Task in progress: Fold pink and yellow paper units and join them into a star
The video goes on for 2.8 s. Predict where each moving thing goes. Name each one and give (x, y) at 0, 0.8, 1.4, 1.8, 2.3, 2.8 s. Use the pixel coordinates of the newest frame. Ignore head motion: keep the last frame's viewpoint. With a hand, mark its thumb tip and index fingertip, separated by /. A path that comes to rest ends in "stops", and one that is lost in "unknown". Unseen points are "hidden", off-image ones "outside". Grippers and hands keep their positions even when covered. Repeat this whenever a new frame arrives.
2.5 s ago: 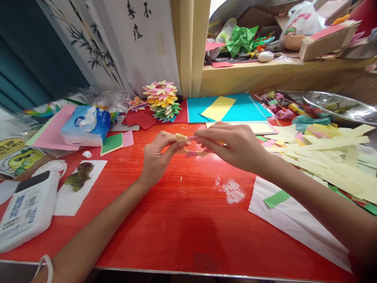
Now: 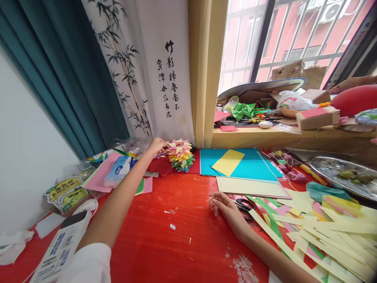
yellow rectangular paper sheet: (228, 162) (229, 161) (232, 159) (222, 171) (221, 172) (224, 173)
left hand: (169, 142)/(166, 141) (228, 171)/(215, 158) (215, 161)/(219, 158) (198, 168)/(205, 157) (202, 172)/(203, 168) (203, 169)/(203, 168)
right hand: (213, 198)/(210, 198) (210, 208)/(206, 210) (210, 206)/(206, 207) (216, 197)/(213, 196) (224, 193)/(220, 182) (250, 173)/(248, 176)

